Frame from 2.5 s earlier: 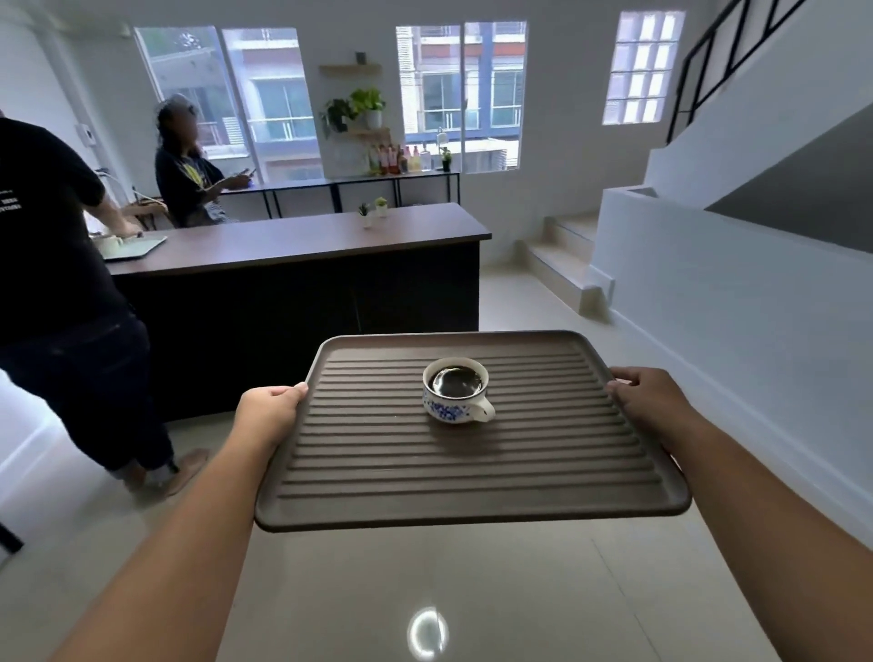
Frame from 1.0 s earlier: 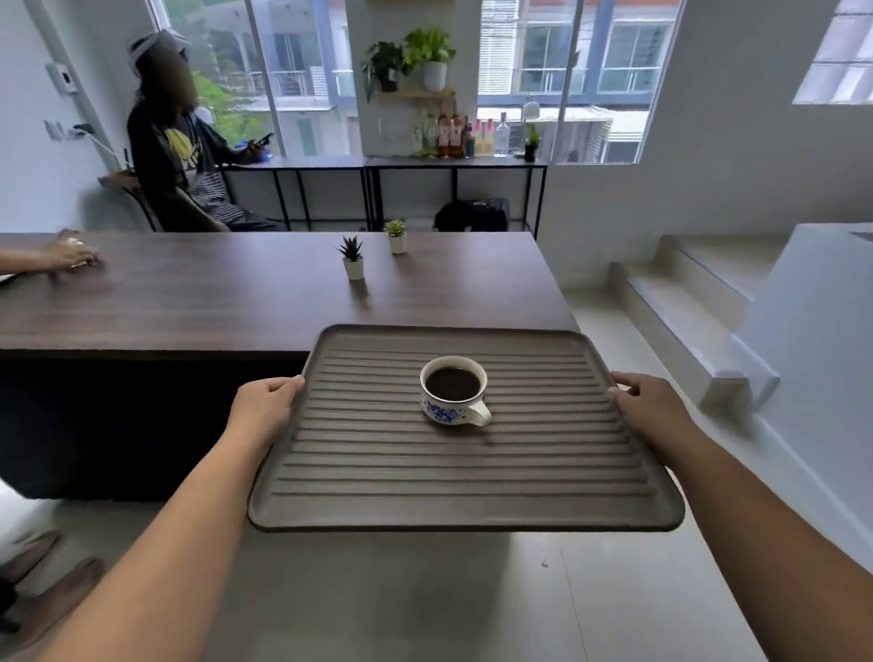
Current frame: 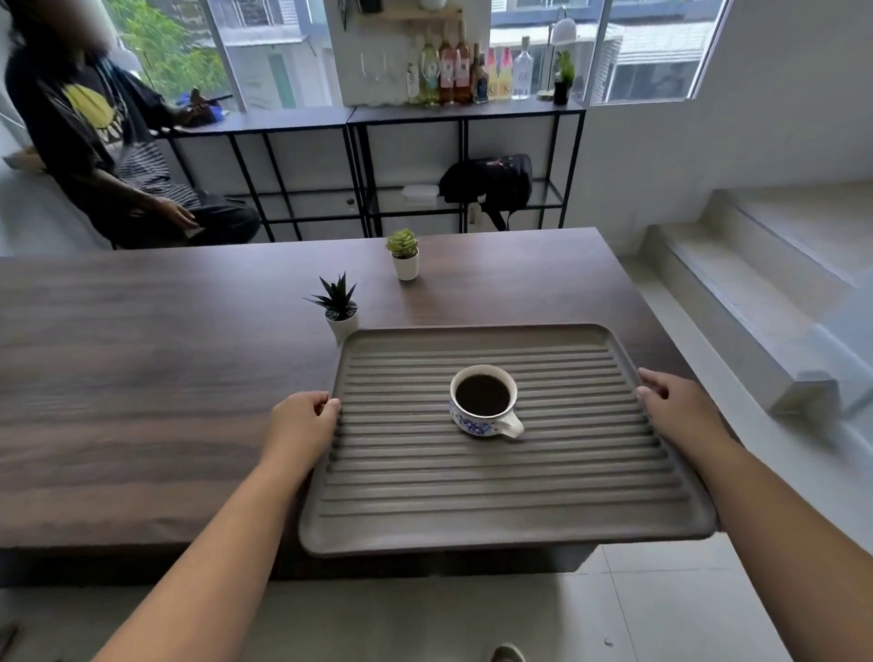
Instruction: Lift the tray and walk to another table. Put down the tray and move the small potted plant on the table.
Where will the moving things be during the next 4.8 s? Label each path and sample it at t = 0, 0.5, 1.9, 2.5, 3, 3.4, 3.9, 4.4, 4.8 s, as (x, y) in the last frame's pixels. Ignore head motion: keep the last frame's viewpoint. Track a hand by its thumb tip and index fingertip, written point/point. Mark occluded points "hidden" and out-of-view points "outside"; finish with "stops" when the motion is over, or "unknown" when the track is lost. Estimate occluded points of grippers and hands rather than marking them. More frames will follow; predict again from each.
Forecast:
gray ribbed tray: (491, 429) (499, 400) (460, 381) stops
blue and white coffee cup: (483, 400) (491, 374) (449, 354) stops
round light green succulent in white pot: (404, 254) (404, 254) (404, 254) (404, 251) (404, 254) (465, 230) (581, 225) (577, 232) (575, 232)
spiky dark green succulent in white pot: (340, 311) (340, 311) (340, 311) (340, 311) (340, 311) (340, 311) (340, 311) (340, 311) (307, 298)
left hand: (332, 399)/(335, 423) (350, 379)/(352, 387) (317, 359)/(314, 359) (316, 362)/(314, 358) (314, 348)/(310, 341) (320, 344)/(316, 338) (323, 346)/(320, 337) (323, 347)/(318, 340) (333, 319)/(284, 308)
right hand: (639, 391)/(639, 374) (631, 360)/(629, 344) (517, 285)/(523, 267) (397, 272)/(423, 246) (396, 270)/(410, 253) (455, 249)/(471, 235) (564, 239)/(589, 230) (560, 247)/(596, 235) (570, 288)/(570, 280)

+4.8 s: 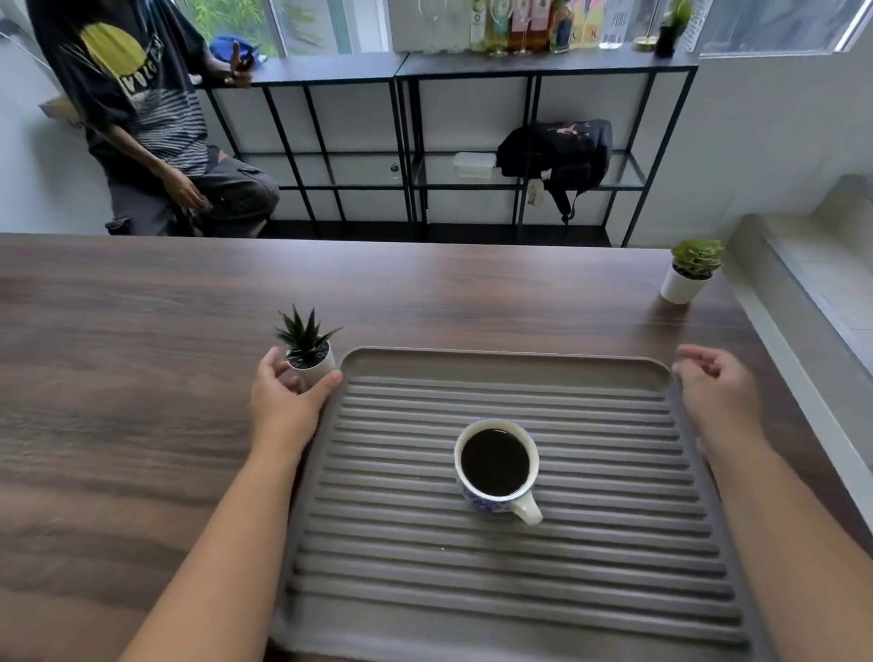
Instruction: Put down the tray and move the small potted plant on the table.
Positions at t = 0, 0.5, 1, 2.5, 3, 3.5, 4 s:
gray ribbed tray: (507, 491) (507, 491) (507, 491) (501, 491) (504, 463) (506, 452) (505, 451)
blue and white coffee cup: (495, 465) (495, 465) (495, 465) (495, 459) (500, 431) (501, 422) (501, 422)
spiky dark green succulent in white pot: (308, 352) (323, 289) (328, 247) (332, 257) stops
left hand: (342, 376)/(283, 350) (351, 310)/(313, 291) (350, 261)/(321, 252) (328, 413)/(331, 386) (338, 395)/(338, 374) (342, 386)/(342, 366) (340, 387)/(342, 365)
right hand: (679, 365)/(678, 349) (692, 440)/(693, 409) (694, 439)/(689, 408) (699, 443)/(699, 419) (700, 431)/(698, 399) (698, 424)/(696, 397) (696, 421)/(694, 393)

